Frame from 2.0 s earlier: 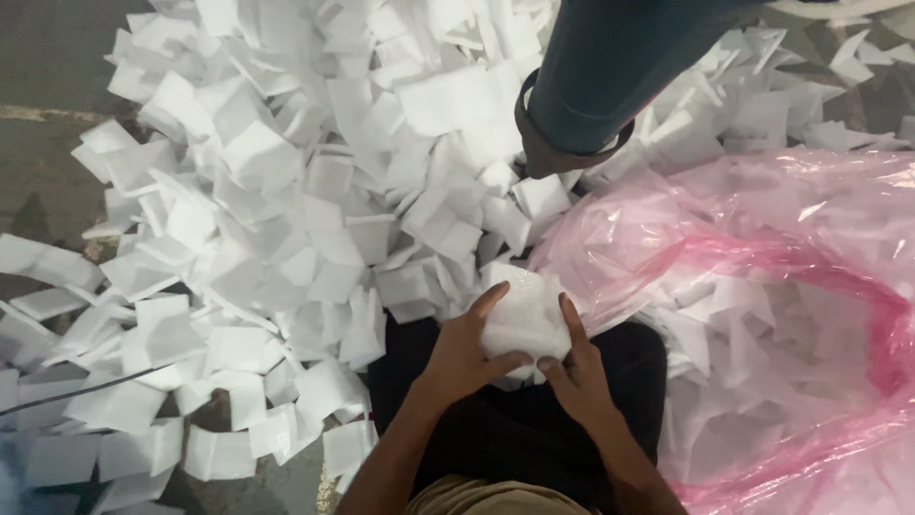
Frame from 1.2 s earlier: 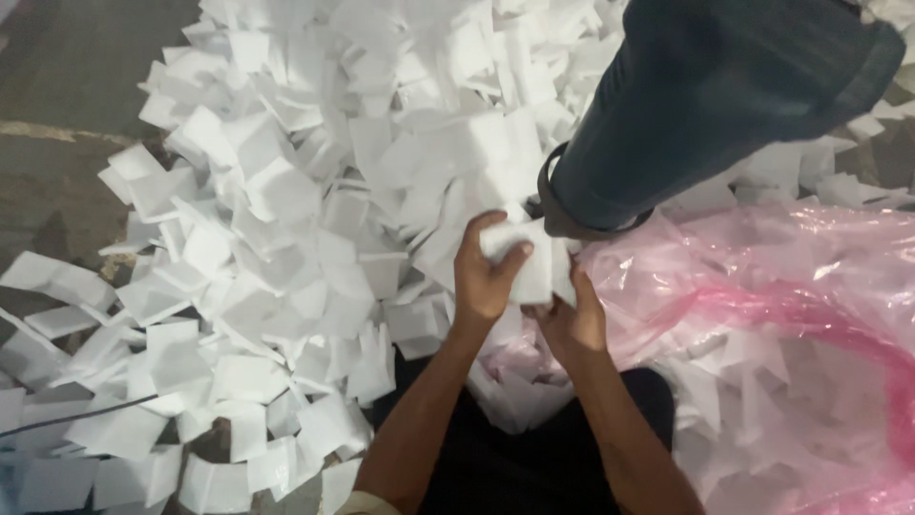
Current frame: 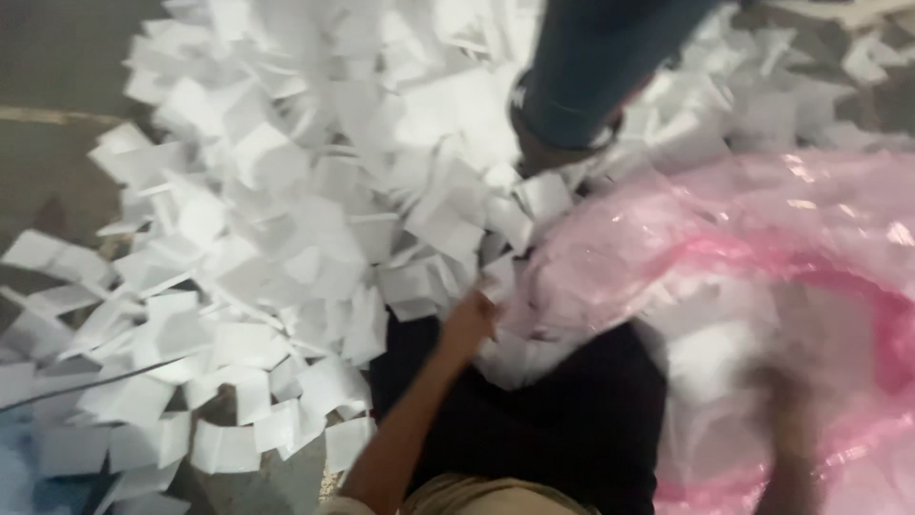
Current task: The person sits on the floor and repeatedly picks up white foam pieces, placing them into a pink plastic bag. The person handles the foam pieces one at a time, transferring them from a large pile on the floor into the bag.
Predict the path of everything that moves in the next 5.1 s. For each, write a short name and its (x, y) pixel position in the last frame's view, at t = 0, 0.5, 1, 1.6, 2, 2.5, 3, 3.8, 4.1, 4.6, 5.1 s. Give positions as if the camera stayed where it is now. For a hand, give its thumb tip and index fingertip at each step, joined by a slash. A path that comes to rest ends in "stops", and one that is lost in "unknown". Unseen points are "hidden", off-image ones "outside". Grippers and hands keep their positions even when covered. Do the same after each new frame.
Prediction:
folded white foam piece: hidden (432, 204) (506, 321) (498, 331) (495, 314) (498, 232) (511, 295) (499, 276) (493, 200) (503, 253) (568, 349)
left hand: (505, 299)/(492, 285) (429, 220)/(402, 208) (497, 332)/(494, 318) (506, 352)/(490, 314) (491, 313)/(481, 276) (500, 214)/(491, 184) (517, 340)/(507, 285) (503, 270)/(481, 228) (495, 188)/(468, 153) (508, 247)/(485, 210) (526, 355)/(514, 318)
right hand: (737, 367)/(718, 363) (749, 369)/(750, 357) (718, 338)/(731, 325) (545, 354)/(545, 304) (555, 315)/(527, 314) (557, 218)/(520, 213) (531, 339)/(560, 280) (550, 289)/(525, 261) (557, 206)/(524, 216) (549, 274)/(545, 233) (613, 363)/(615, 337)

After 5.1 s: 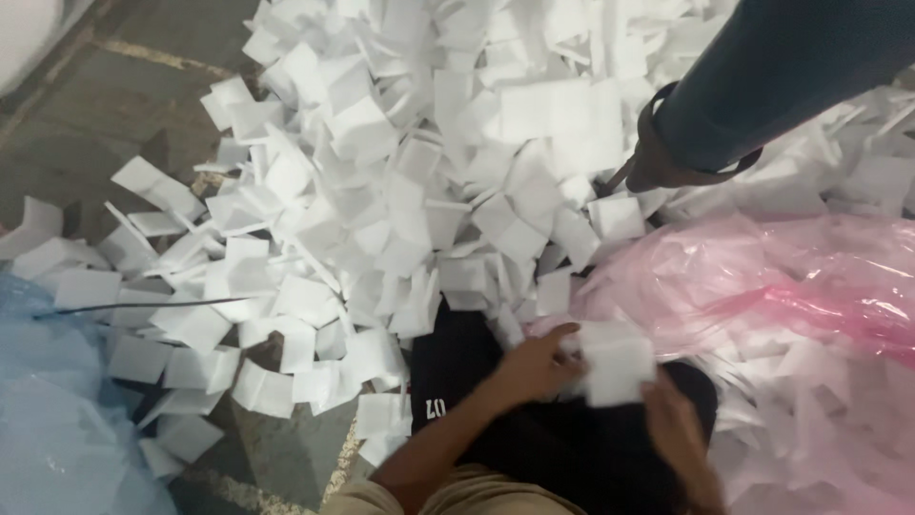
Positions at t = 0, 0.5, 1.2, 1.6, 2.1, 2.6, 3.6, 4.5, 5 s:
folded white foam piece: hidden hidden (580, 344) (585, 344) (560, 336) (578, 250) (571, 311) (583, 200) (582, 271)
left hand: (574, 360)/(567, 321) (465, 224)/(447, 183) (565, 337)/(555, 300) (565, 324)/(566, 300) (571, 340)/(551, 288) (582, 235)/(567, 196) (577, 362)/(555, 270) (594, 172)/(565, 124) (594, 267)/(577, 217)
right hand: (661, 387)/(666, 362) outside (779, 417)/(802, 404) (625, 366)/(641, 330) (611, 341)/(611, 312) (639, 239)/(603, 226) (582, 364)/(620, 307) (638, 204)/(605, 211) (597, 310)/(626, 267)

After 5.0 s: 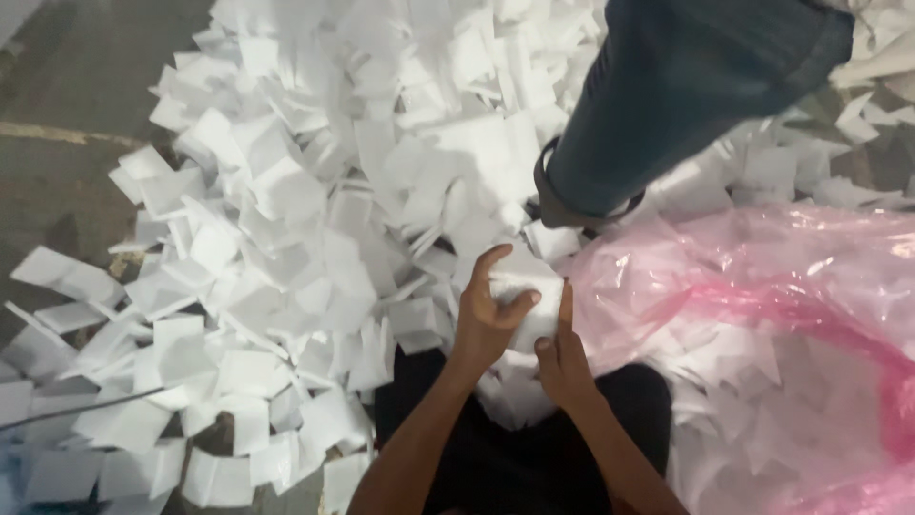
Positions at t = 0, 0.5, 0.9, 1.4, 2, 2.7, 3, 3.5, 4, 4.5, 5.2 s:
folded white foam piece: (525, 298) (538, 401) (531, 401) (522, 290) (519, 366) outside hidden hidden hidden hidden hidden
folded white foam piece: hidden hidden hidden hidden hidden hidden hidden (516, 353) (542, 355) (508, 358) (509, 299)
left hand: (533, 294)/(510, 247) (534, 400)/(528, 355) (532, 375)/(534, 353) (520, 261)/(521, 250) (531, 328)/(526, 326) (517, 364)/(516, 350) (519, 355)/(522, 342) (515, 377)/(511, 357) (537, 362)/(533, 337) (508, 374)/(493, 337) (511, 285)/(501, 253)
right hand: (547, 332)/(567, 285) (564, 403)/(578, 344) (554, 368)/(536, 336) (562, 260)/(533, 244) (550, 324)/(550, 287) outside (816, 424)/(811, 412) (690, 399)/(681, 375) (711, 369)/(716, 359) (554, 333)/(550, 318) (563, 280)/(544, 254)

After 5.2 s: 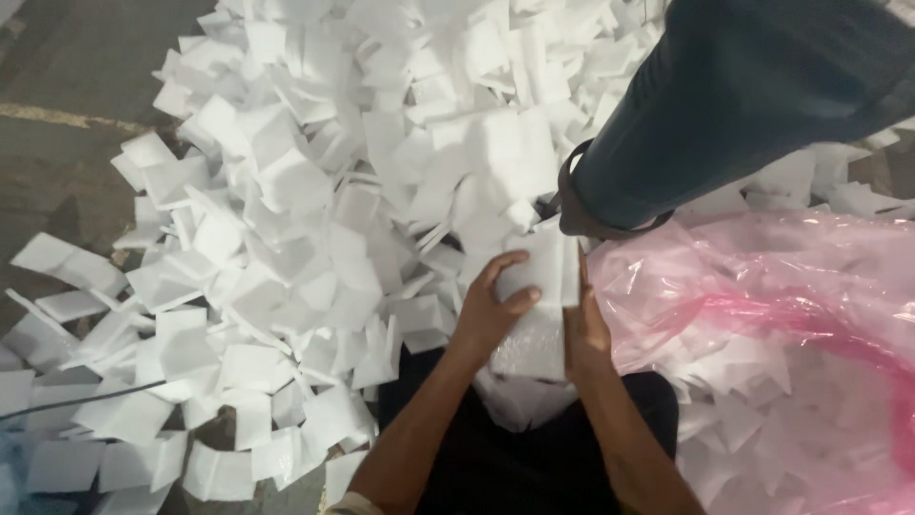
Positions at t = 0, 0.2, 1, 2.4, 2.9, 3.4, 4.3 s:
folded white foam piece: (532, 308) (537, 272) (542, 335) (547, 316) hidden hidden hidden
left hand: (536, 295)/(526, 260) (542, 252)/(534, 221) (554, 385)/(522, 308) (559, 319)/(529, 273) (621, 383)/(622, 344) (556, 355)/(538, 324) (517, 345)/(526, 329)
right hand: (590, 289)/(568, 261) (593, 245)/(556, 234) (559, 382)/(586, 323) (563, 381)/(573, 348) (585, 356)/(605, 326) (627, 361)/(649, 323) (752, 447)/(769, 421)

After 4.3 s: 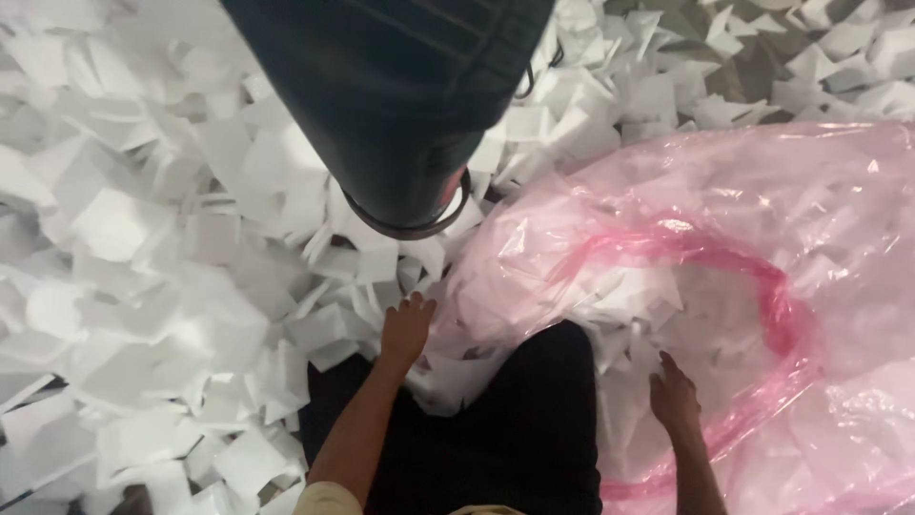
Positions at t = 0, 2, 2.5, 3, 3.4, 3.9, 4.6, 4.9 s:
folded white foam piece: hidden (435, 325) (177, 309) (363, 356) (377, 351) (388, 305) (388, 304) (393, 343)
flat white foam square: hidden hidden hidden (420, 336) (423, 302) (426, 261) hidden hidden
left hand: (423, 318)/(431, 301) (435, 342)/(419, 313) (190, 339)/(118, 322) (354, 365)/(340, 320) (377, 363)/(353, 315) (375, 297)/(363, 256) (389, 339)/(367, 275) (393, 387)/(371, 313)

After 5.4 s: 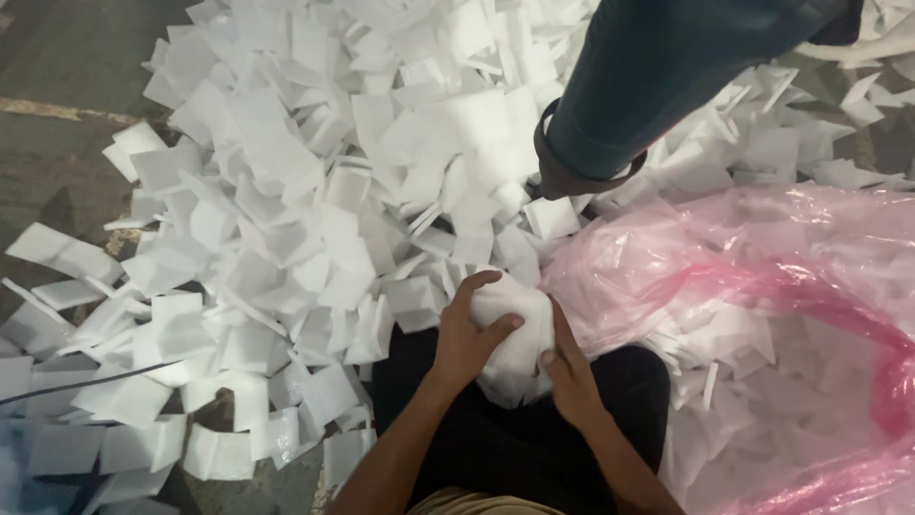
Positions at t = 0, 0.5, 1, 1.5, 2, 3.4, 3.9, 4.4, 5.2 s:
folded white foam piece: (513, 328) (510, 219) (518, 271) (613, 397) hidden hidden hidden hidden hidden
folded white foam piece: hidden hidden hidden hidden hidden (509, 343) (510, 336) (519, 245) (526, 325)
left hand: (520, 320)/(496, 275) (511, 197)/(489, 170) (524, 256)/(504, 223) (542, 373)/(534, 345) (488, 295)/(486, 273) (502, 359)/(494, 329) (513, 335)/(498, 292) (524, 227)/(507, 191) (534, 380)/(513, 311)
right hand: (546, 349)/(553, 300) (568, 228)/(543, 216) (546, 293)/(555, 252) (641, 401)/(645, 371) (839, 415)/(839, 396) (551, 360)/(559, 311) (562, 334)/(542, 311) (568, 243)/(555, 225) (543, 376)/(572, 310)

